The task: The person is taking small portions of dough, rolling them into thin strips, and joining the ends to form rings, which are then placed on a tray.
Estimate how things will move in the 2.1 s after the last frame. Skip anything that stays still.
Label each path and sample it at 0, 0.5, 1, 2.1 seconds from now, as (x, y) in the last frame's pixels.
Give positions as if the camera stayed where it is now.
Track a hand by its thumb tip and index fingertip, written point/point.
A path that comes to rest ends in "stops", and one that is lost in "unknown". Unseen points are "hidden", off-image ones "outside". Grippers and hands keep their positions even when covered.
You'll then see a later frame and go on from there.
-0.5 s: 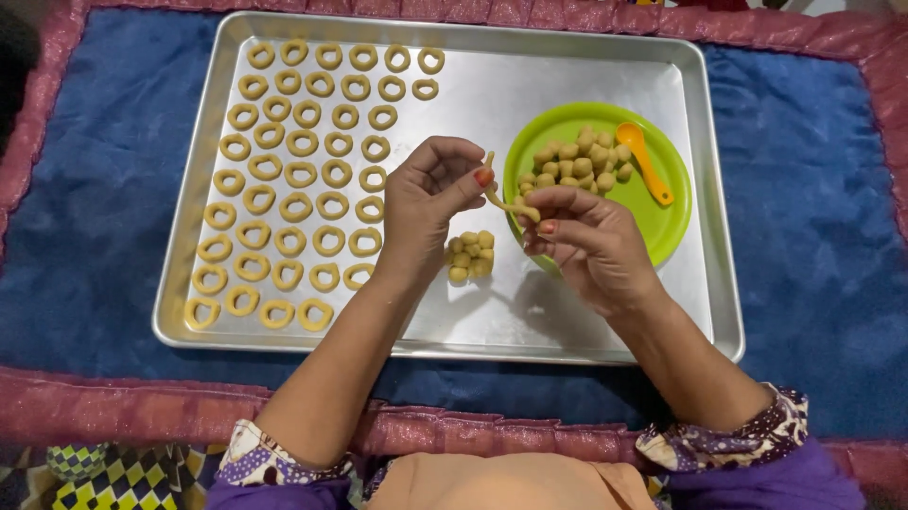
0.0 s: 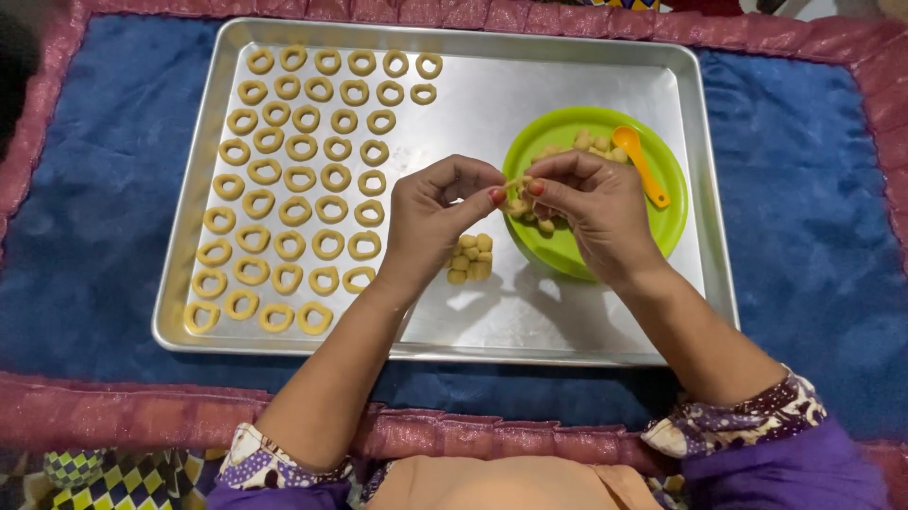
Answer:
thin dough strip shaped into a ring: (515, 195) (481, 163) (418, 113) (410, 121)
left hand: (504, 194)/(501, 179) (475, 154)/(474, 146) (402, 111)/(401, 89) (421, 91)/(415, 59)
right hand: (528, 184)/(531, 171) (487, 149)/(493, 137) (432, 101)/(432, 109) (479, 239)/(464, 219)

